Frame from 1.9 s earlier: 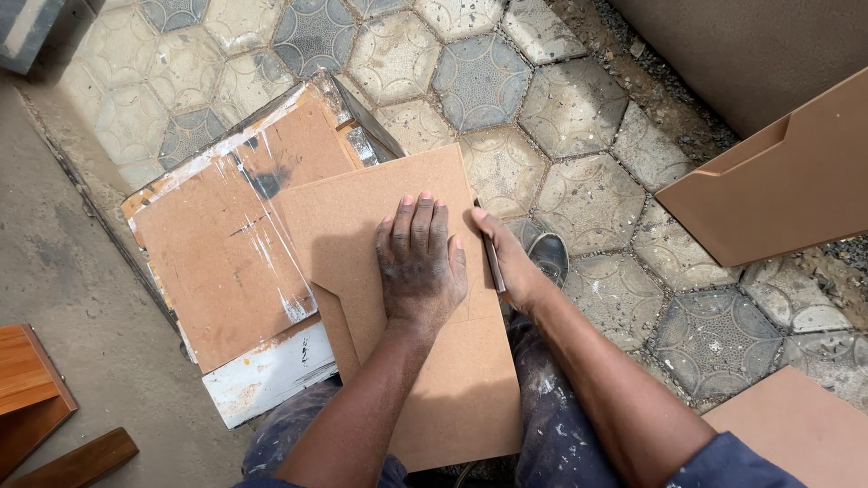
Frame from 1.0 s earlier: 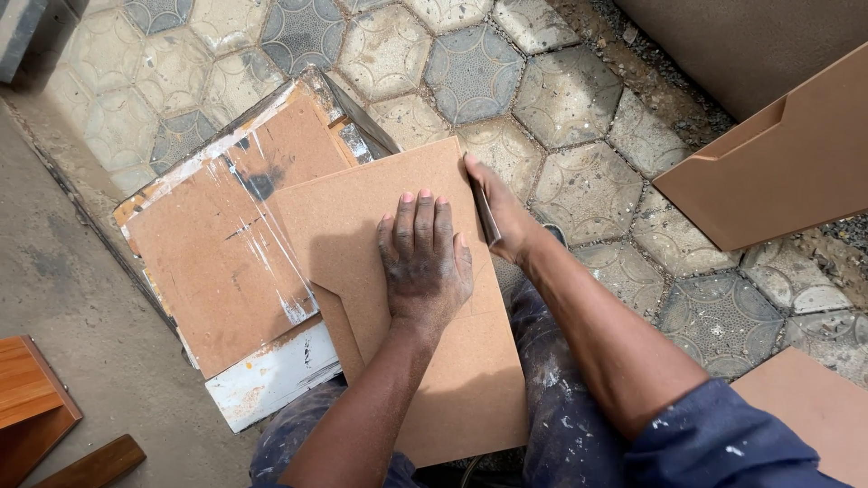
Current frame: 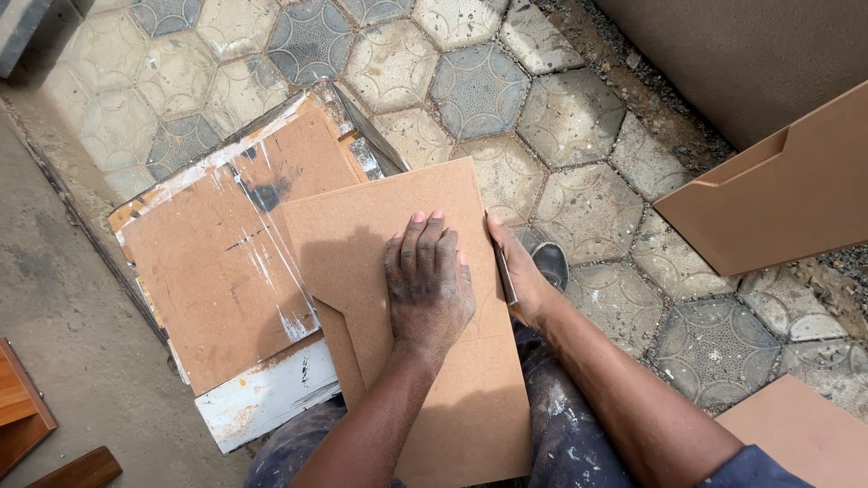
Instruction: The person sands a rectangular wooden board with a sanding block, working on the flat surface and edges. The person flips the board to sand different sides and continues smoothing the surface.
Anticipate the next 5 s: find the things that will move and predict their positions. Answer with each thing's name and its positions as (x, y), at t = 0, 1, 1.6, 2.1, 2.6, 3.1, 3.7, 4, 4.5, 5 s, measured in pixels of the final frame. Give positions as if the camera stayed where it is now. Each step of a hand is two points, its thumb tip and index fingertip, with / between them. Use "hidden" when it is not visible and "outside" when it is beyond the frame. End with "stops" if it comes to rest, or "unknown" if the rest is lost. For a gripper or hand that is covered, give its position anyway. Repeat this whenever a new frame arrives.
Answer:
rectangular MDF board with recessed handle: (418, 325) (422, 320) (414, 332) (415, 332) (418, 327) (421, 326) (424, 298) (405, 299) (394, 291) (389, 299)
gray-brown sanding pad: (503, 266) (496, 244) (463, 152) (509, 301) (505, 233) (499, 256) (535, 298) (505, 258) (507, 324) (459, 193)
left hand: (461, 253)/(453, 232) (458, 255)/(451, 232) (451, 254)/(448, 232) (449, 257)/(447, 231) (451, 254)/(449, 232) (452, 251)/(443, 227) (464, 208)/(451, 181) (419, 237)/(360, 217) (417, 228)/(370, 200) (402, 235)/(375, 199)
right hand: (476, 208)/(444, 223) (478, 177)/(435, 206) (445, 113)/(474, 120) (481, 275)/(461, 257) (503, 197)/(471, 201) (485, 231)/(466, 236) (532, 279)/(513, 245) (510, 233)/(477, 209) (503, 293)/(470, 284) (442, 174)/(484, 151)

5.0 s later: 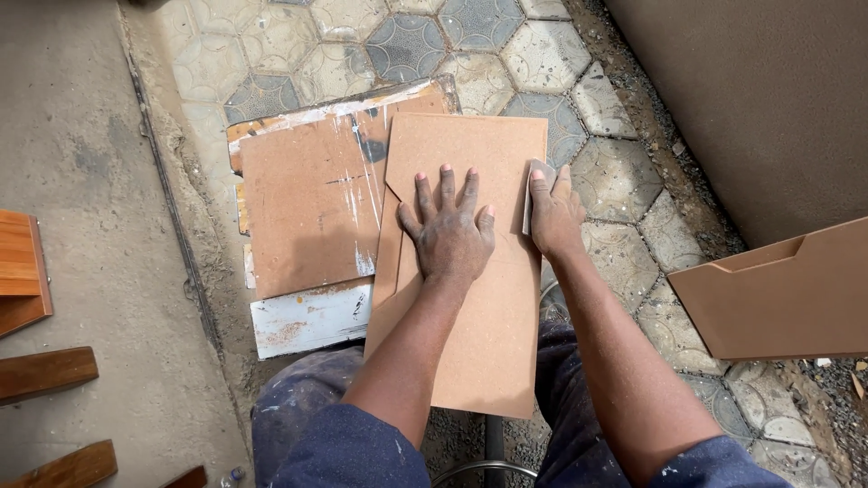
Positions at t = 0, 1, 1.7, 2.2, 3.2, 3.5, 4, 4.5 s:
rectangular MDF board with recessed handle: (457, 260) (451, 268) (385, 321) (386, 339) (380, 346) (386, 354) (390, 336) (388, 364)
gray-brown sanding pad: (537, 194) (453, 272) (549, 357) (585, 409) (626, 422) (675, 397) (557, 408) (601, 384)
left hand: (489, 208)/(472, 175) (408, 260)/(416, 266) (371, 299)/(396, 276) (457, 320)/(455, 288) (546, 319)/(512, 302) (568, 335)/(512, 311) (526, 299)/(509, 305) (548, 336)/(513, 330)
right hand: (535, 171)/(566, 168) (435, 261)/(477, 221) (542, 336)/(562, 319) (586, 394)/(587, 357) (662, 407)/(699, 366) (698, 363)/(744, 381) (589, 361)/(593, 361) (643, 330)/(650, 349)

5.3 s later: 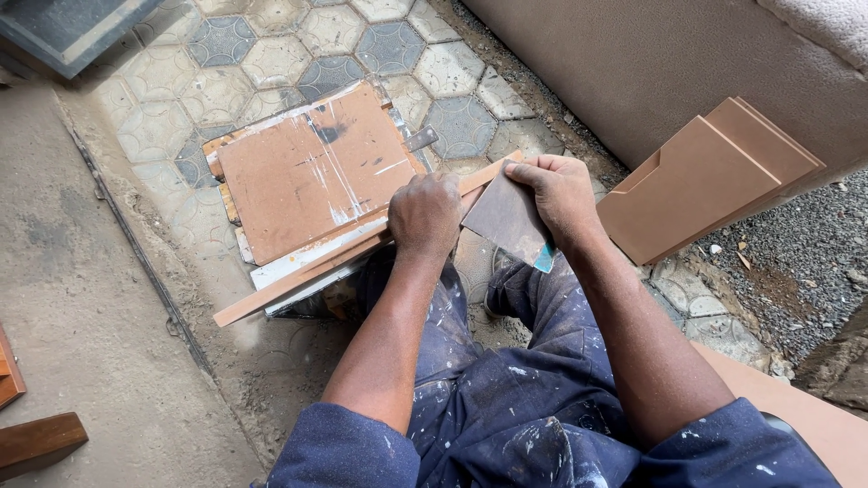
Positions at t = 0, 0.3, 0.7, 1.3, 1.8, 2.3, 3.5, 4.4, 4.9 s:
rectangular MDF board with recessed handle: (373, 243) (372, 243) (373, 242) (369, 239) (370, 238) (371, 238) (385, 226) (397, 212) (411, 207)
gray-brown sanding pad: (511, 218) (516, 208) (518, 208) (523, 190) (512, 194) (511, 193) (488, 170) (363, 264) (323, 304)
left hand: (472, 192)/(450, 194) (470, 193)/(450, 195) (472, 194)/(451, 196) (473, 191)/(455, 169) (460, 193)/(447, 133) (457, 194)/(448, 135) (306, 248)/(267, 246) (246, 252)/(263, 240) (293, 263)/(284, 243)
right hand: (512, 175)/(515, 178) (527, 165)/(529, 167) (535, 161)/(538, 170) (515, 163)/(535, 170) (506, 168)/(527, 169) (500, 171)/(521, 174) (478, 151)/(498, 146) (353, 267)/(361, 251) (322, 332)/(334, 310)

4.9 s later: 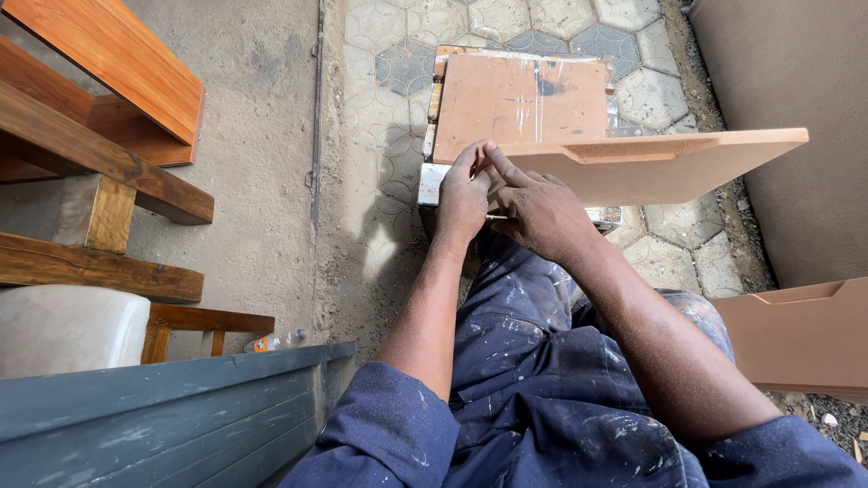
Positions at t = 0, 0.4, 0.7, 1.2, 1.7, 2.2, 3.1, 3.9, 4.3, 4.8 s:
rectangular MDF board with recessed handle: (635, 167) (635, 163) (634, 163) (631, 162) (631, 160) (625, 137) (670, 218) (711, 186) (720, 182) (721, 187)
gray-brown sanding pad: (505, 206) (532, 203) (530, 204) (531, 204) (540, 205) (591, 182) (692, 260) outside (802, 195) (834, 184)
left hand: (496, 162)/(496, 143) (492, 168)/(476, 150) (481, 181)/(475, 155) (473, 178)/(473, 148) (516, 157)/(491, 145) (604, 103)/(575, 106) (780, 2)/(739, 92) outside/(813, 40) outside/(830, 31) outside/(834, 36)
right hand: (488, 228)/(510, 216) (521, 220)/(544, 211) (519, 219)/(538, 210) (517, 221)/(534, 211) (524, 200)/(537, 184) (578, 172)/(590, 153) (713, 227)/(699, 184) (837, 161)/outside (827, 179)/outside (854, 106)/outside

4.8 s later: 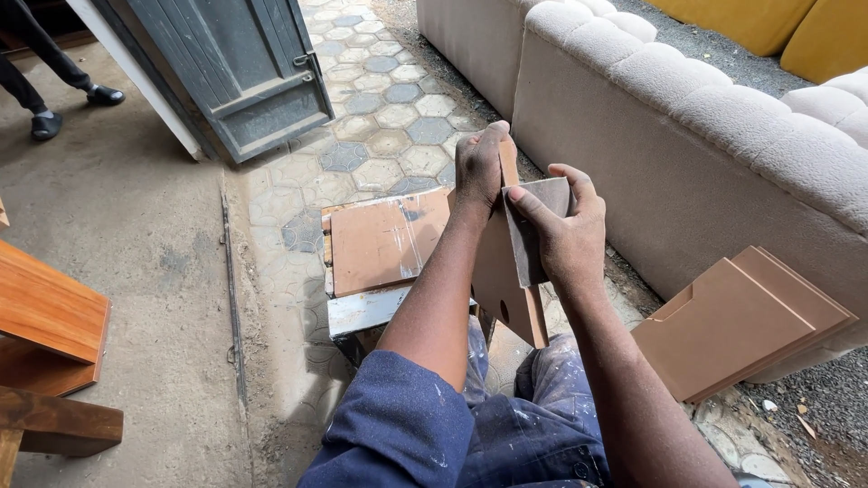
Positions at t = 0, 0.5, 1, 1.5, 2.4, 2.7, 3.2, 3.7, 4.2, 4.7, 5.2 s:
rectangular MDF board with recessed handle: (511, 251) (503, 259) (511, 262) (554, 334) (582, 360) (569, 367) (562, 368) (561, 365) (551, 358) (557, 355) (561, 366)
gray-brown sanding pad: (537, 230) (525, 218) (539, 204) (584, 274) (607, 336) (587, 330) (586, 312) (585, 336) (578, 346) (594, 374) (595, 322)
left hand: (510, 126)/(516, 155) (508, 132)/(513, 157) (523, 135)/(528, 159) (569, 206)/(558, 231) (602, 258)/(595, 278) (587, 268)/(584, 286) (578, 270)/(578, 288) (570, 264)/(574, 286) (558, 259)/(559, 281) (568, 263)/(568, 283) (571, 266)/(571, 285)
right hand: (510, 191)/(552, 167) (513, 165)/(530, 170) (523, 154)/(536, 159) (572, 228)/(595, 242) (613, 291)/(624, 309) (591, 286)/(605, 302) (591, 271)/(604, 285) (586, 291)/(598, 303) (572, 302)/(585, 313) (569, 331)/(582, 339) (576, 282)/(586, 290)

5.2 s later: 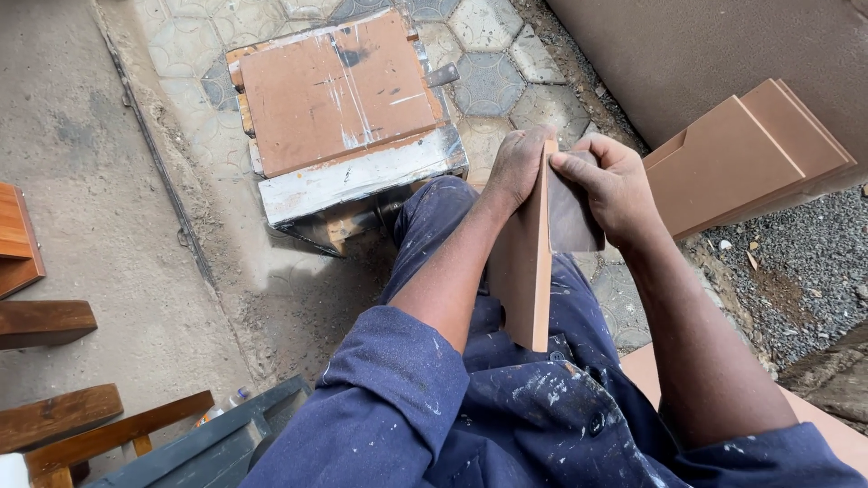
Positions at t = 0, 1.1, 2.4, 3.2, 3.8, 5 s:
rectangular MDF board with recessed handle: (529, 251) (531, 250) (531, 242) (545, 238) stops
gray-brown sanding pad: (574, 206) (566, 245) (569, 209) (571, 251) (590, 261) (579, 316)
left hand: (552, 128)/(549, 154) (563, 135)/(557, 154) (542, 124)/(548, 158) (544, 148)/(554, 148) (562, 170)/(536, 144) (567, 165)/(545, 134)
right hand: (555, 155)/(567, 165) (542, 291)/(552, 245) (555, 242)/(544, 211) (560, 301)/(522, 282) (573, 311)/(539, 277) (557, 276)/(567, 267)

